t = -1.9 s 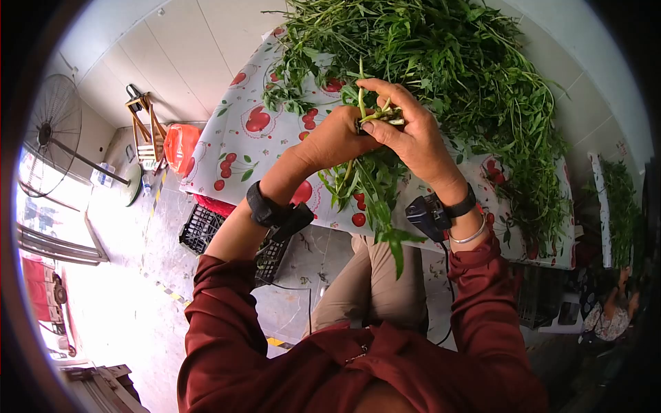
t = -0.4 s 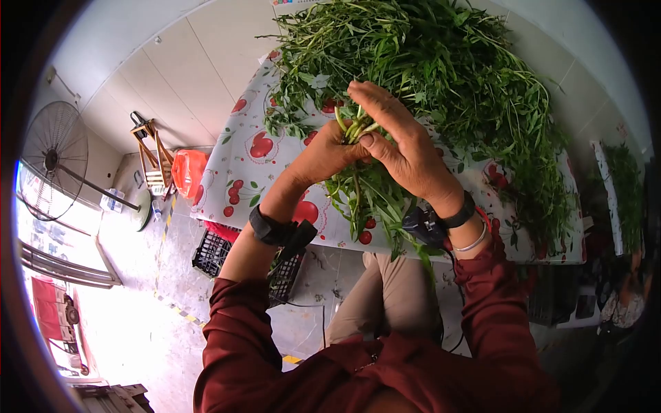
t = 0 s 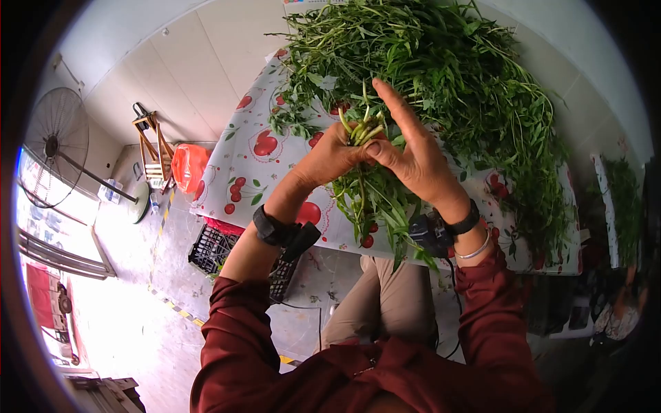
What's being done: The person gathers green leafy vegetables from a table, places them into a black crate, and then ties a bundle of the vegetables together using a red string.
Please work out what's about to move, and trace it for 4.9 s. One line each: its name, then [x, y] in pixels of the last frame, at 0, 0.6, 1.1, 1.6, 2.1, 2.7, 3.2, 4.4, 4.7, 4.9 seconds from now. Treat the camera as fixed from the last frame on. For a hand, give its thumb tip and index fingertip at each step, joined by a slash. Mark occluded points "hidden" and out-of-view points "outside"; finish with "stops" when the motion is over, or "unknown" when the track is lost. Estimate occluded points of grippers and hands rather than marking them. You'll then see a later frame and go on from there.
bunch of leafy green vegetables: [370, 178] [370, 185] [358, 193] [343, 197] [429, 188] [477, 196] stops
left hand: [383, 147]/[385, 140] [380, 164]/[385, 135] [380, 160]/[377, 157] [358, 177]/[342, 148] [225, 253]/[226, 249] [256, 255]/[256, 252] [254, 256]/[254, 252] [258, 246]/[258, 246] [252, 252]/[253, 243] [261, 252]/[257, 247]
right hand: [372, 152]/[383, 83] [346, 148]/[332, 120] [346, 137]/[357, 128] [358, 115]/[346, 124] [459, 104]/[464, 126] [513, 120]/[517, 141] [511, 118]/[503, 136] [507, 127]/[502, 141] [509, 130]/[504, 143] [511, 131]/[504, 141]

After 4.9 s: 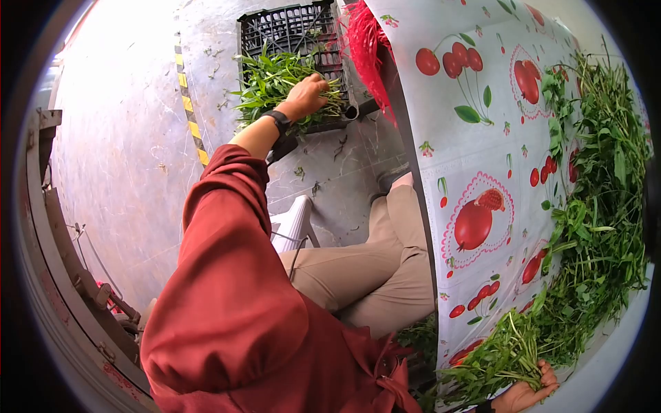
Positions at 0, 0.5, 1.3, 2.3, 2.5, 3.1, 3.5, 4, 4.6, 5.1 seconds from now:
bunch of leafy green vegetables: [504, 357] [503, 355] [505, 357] [523, 375] [523, 384] [515, 386] [513, 388] [512, 385] [512, 379] [511, 374]
few long-leaved green stalks: hidden hidden [260, 38] [549, 354] [543, 354] [537, 357] [532, 355] stops
left hand: [324, 100]/[327, 90] [313, 103]/[319, 98] [269, 32]/[267, 35] [593, 355]/[585, 346] [572, 363]/[561, 359] [566, 365]/[554, 362] [562, 362]/[550, 360] [564, 363]/[547, 362] [569, 365]/[558, 357] [568, 363]/[553, 355]
right hand: [554, 389]/[548, 384] [556, 384]/[541, 388] [557, 392]/[542, 394] [572, 385]/[565, 376] [568, 390]/[560, 381] [565, 383]/[568, 372] [561, 387]/[565, 374] [564, 379]/[566, 370] [569, 379]/[574, 363] [568, 375]/[574, 354]

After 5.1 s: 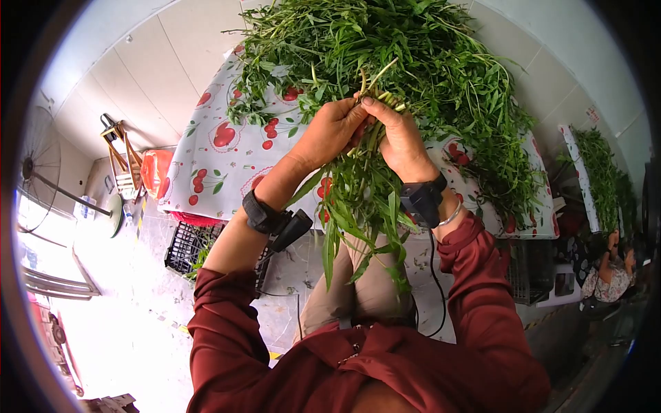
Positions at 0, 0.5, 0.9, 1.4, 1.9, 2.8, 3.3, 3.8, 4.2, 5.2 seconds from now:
bunch of leafy green vegetables: [364, 173] [369, 171] [371, 166] [372, 165] [365, 168] [362, 184] [392, 163] [409, 162] [419, 165] [422, 163]
left hand: [367, 103]/[365, 124] [360, 106]/[360, 121] [344, 109]/[345, 121] [342, 117]/[341, 128] [355, 114]/[342, 125] [391, 109]/[398, 88] [166, 166]/[159, 154] [220, 253]/[219, 249] [228, 247]/[226, 240] [236, 247]/[233, 243]
right hand: [372, 100]/[358, 99] [377, 95]/[368, 93] [390, 88]/[377, 89] [389, 88]/[378, 85] [372, 93]/[366, 87] [365, 102]/[356, 99] [414, 80]/[409, 83] [428, 87]/[428, 90] [432, 94]/[429, 95] [433, 96]/[429, 97]

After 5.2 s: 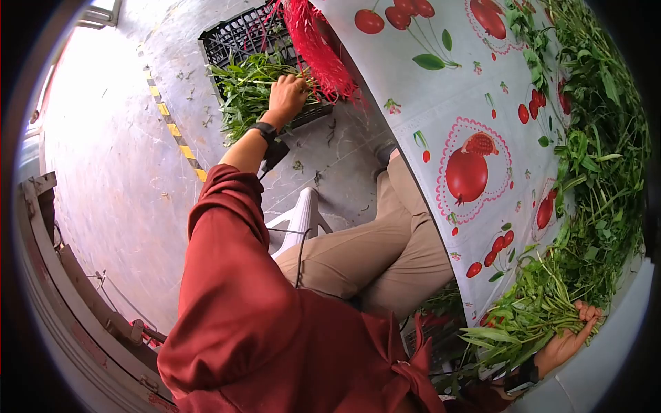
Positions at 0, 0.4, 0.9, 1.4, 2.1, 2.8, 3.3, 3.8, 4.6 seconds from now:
bunch of leafy green vegetables: [537, 310] [535, 312] [535, 311] [535, 311] [534, 311] [554, 340] [550, 345] [547, 336] [545, 340]
short leafy green stalks: hidden hidden hidden hidden [235, 55] [613, 274] [582, 305] [574, 309] hidden
left hand: [303, 93]/[304, 86] [297, 108]/[299, 98] [297, 106]/[302, 103] [295, 101]/[294, 91] [235, 52]/[245, 54] unknown
right hand: [591, 317]/[591, 315] [589, 316]/[591, 314] [586, 320]/[587, 317] [589, 318]/[588, 316] [590, 319]/[589, 318] [604, 328]/[608, 320] [600, 330]/[603, 323] [598, 324]/[606, 312] [593, 333]/[604, 311]

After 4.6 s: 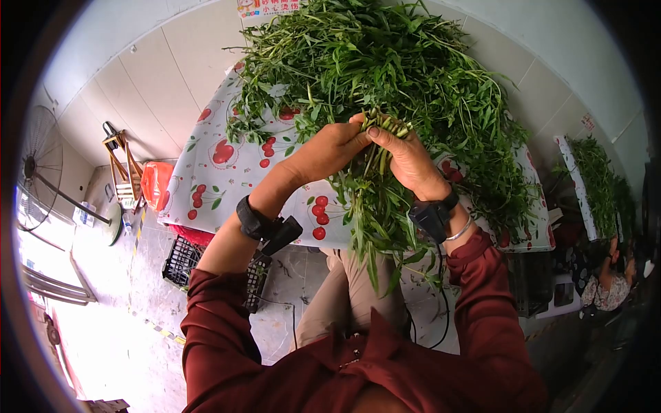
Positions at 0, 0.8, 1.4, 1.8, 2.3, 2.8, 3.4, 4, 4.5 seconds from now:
bunch of leafy green vegetables: [376, 188] [369, 189] [365, 195] [367, 192] [370, 197] [372, 202] [371, 202] [380, 189] [379, 188]
left hand: [371, 137]/[360, 144] [341, 126]/[340, 118] [353, 121]/[348, 116] [352, 107]/[346, 103] [459, 101]/[459, 76] [436, 127]/[422, 118] [440, 127]/[425, 118] [402, 170]/[389, 125] [398, 162]/[383, 114]
right hand: [373, 129]/[362, 118] [361, 134]/[355, 126] [355, 138]/[350, 132] [356, 140]/[349, 132] [359, 139]/[355, 133] [356, 146]/[355, 133] [356, 147]/[356, 135] [396, 107]/[394, 109] [386, 104]/[390, 110]

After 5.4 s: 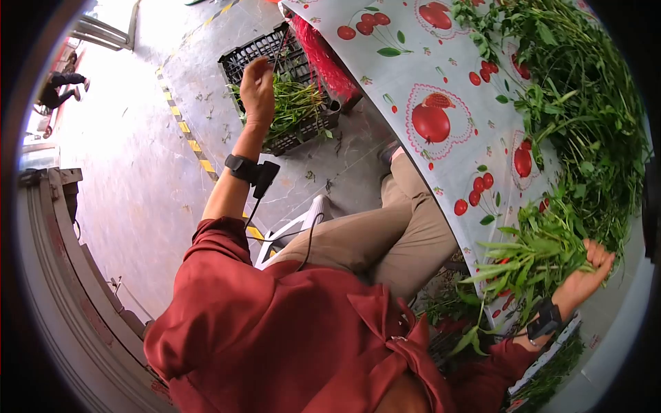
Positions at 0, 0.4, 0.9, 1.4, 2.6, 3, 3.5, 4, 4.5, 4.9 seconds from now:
bunch of leafy green vegetables: [539, 253] [539, 261] [538, 267] [538, 266] [535, 266] [533, 262] [537, 265] [533, 258] [539, 250] [551, 269]
small leafy green sprig: hidden hidden hidden hidden hidden hidden [283, 102] [254, 82] [234, 18] [591, 175]
left hand: [269, 69]/[264, 56] [315, 116]/[310, 117] [315, 115]/[313, 114] [301, 111]/[302, 103] [306, 113]/[308, 111] [305, 113]/[308, 112] [301, 109]/[300, 100] [261, 74]/[263, 76] [204, 0]/outside [609, 173]/[610, 171]
right hand: [611, 252]/[598, 266] [606, 254]/[596, 267] [604, 248]/[595, 266] [605, 247]/[594, 264] [603, 245]/[593, 260] [601, 244]/[593, 261] [602, 244]/[592, 260] [604, 246]/[590, 263] [600, 253]/[587, 251] [602, 254]/[593, 252]

